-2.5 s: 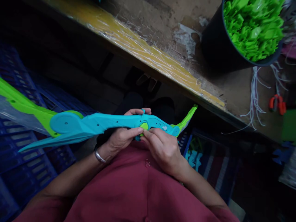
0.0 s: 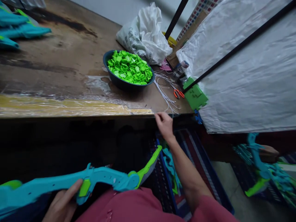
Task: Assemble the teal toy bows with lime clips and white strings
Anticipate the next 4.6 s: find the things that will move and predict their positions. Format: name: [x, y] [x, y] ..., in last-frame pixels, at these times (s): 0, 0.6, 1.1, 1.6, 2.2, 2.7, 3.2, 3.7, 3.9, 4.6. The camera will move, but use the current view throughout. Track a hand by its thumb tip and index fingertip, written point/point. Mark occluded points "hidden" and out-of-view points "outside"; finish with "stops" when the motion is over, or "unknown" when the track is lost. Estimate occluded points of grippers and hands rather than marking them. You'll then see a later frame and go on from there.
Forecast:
teal toy bow with lime limbs: [88, 179] [95, 175] [107, 165] [102, 180] [80, 185] [60, 192] [55, 189] [50, 186] [43, 189] [53, 188]
lime pentagon clip: [85, 188] [91, 183] [107, 173] [104, 188] [80, 194] [57, 203] [50, 200] [44, 197] [37, 201] [50, 199]
white string: [167, 110] [175, 115] [117, 157] [106, 147] [144, 136] [139, 139] [134, 136] [137, 147] [136, 151] [138, 150]
left hand: [84, 178]/[86, 180] [91, 163]/[99, 157] [105, 163]/[114, 149] [101, 184]/[111, 164] [74, 184]/[82, 167] [54, 192]/[58, 178] unknown
right hand: [155, 116]/[153, 117] [174, 116]/[171, 120] [129, 182]/[132, 185] [102, 130]/[99, 132] [164, 105]/[163, 101] [146, 141]/[142, 140] [136, 140]/[132, 136] [119, 169]/[114, 167] [113, 168]/[109, 164] [114, 174]/[112, 170]

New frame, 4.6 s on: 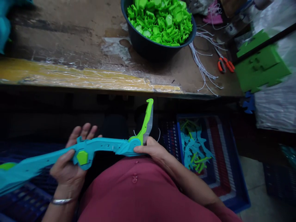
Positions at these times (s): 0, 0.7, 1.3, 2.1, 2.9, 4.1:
teal toy bow with lime limbs: [84, 150] [104, 148] [130, 137] [133, 143] [117, 144] [126, 155]
white string: [159, 133] [163, 137] [165, 138] [166, 138] [168, 126] [174, 126]
left hand: [75, 146]/[82, 131] [153, 126]/[152, 124] [139, 108]/[138, 108] [163, 128]/[164, 115] [125, 146]/[118, 147] [127, 156]/[123, 150]
right hand: [133, 150]/[131, 145] [141, 151]/[140, 141] [131, 145]/[136, 135] [136, 143]/[138, 139] [171, 130]/[168, 123] [177, 126]/[173, 128]

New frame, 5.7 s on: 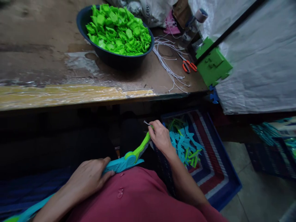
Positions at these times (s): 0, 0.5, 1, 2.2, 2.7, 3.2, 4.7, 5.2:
teal toy bow with lime limbs: [113, 166] [119, 158] [106, 162] outside outside outside [105, 180] [96, 179]
lime pentagon clip: hidden [118, 163] [107, 167] hidden hidden hidden hidden hidden
white string: [147, 123] [164, 127] [151, 128] outside outside outside [138, 142] [114, 147]
left hand: [113, 168]/[110, 165] [76, 149]/[64, 138] outside/[10, 159] outside outside outside/[7, 216] [58, 158]/[60, 156] [41, 172]/[43, 173]
right hand: [151, 126]/[149, 124] [168, 129]/[168, 129] [154, 129]/[154, 129] outside outside outside [31, 143]/[34, 146] [25, 180]/[29, 183]

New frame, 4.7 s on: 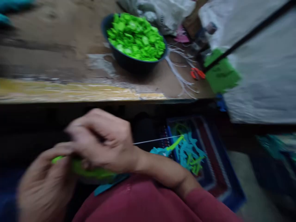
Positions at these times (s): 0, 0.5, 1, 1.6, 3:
teal toy bow with lime limbs: [125, 173] [118, 171] [113, 172] [117, 170] [117, 170]
white string: [155, 140] [136, 142] [134, 143] [133, 146] [130, 146]
left hand: [86, 148]/[86, 146] [69, 160]/[70, 160] [66, 162]/[68, 162] [68, 163]/[73, 166] [71, 156]/[76, 164]
right hand: [70, 131]/[69, 135] [60, 164]/[62, 167] [67, 159]/[71, 166] [69, 166]/[64, 178] [81, 155]/[80, 163]

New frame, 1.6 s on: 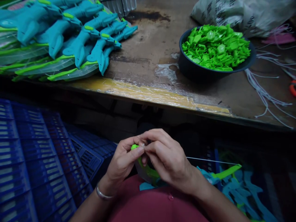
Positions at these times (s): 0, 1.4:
white string: [210, 161] [199, 158]
right hand: [150, 151]/[145, 159] [152, 146]/[150, 151]

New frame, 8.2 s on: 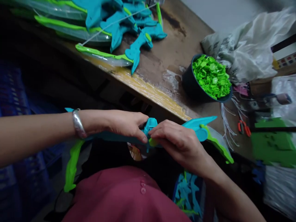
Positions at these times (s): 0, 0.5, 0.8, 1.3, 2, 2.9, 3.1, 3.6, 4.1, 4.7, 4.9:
teal toy bow with lime limbs: [149, 131] [145, 139] [144, 145] [142, 160] [137, 161] [136, 166] [143, 160] hidden hidden [143, 111] [144, 114]
lime plastic clip: [153, 142] [145, 145] [146, 146] [141, 166] [138, 159] [136, 167] [141, 160] hidden hidden hidden hidden
lime pentagon clip: hidden hidden hidden hidden hidden hidden hidden hidden hidden [166, 108] [158, 112]
left hand: [146, 142]/[149, 136] [141, 149]/[144, 144] [143, 158]/[142, 151] [140, 171]/[137, 163] [142, 168]/[138, 167] [142, 174]/[138, 168] [149, 161]/[142, 162] unknown
right hand: [157, 138]/[150, 141] [151, 144]/[143, 147] [146, 149]/[145, 144] [139, 163]/[142, 153] [135, 158]/[136, 152] [134, 163]/[136, 156] [161, 125]/[158, 122] [208, 82]/[207, 84] [212, 81]/[208, 80] [170, 112]/[168, 110] [159, 118]/[159, 116]

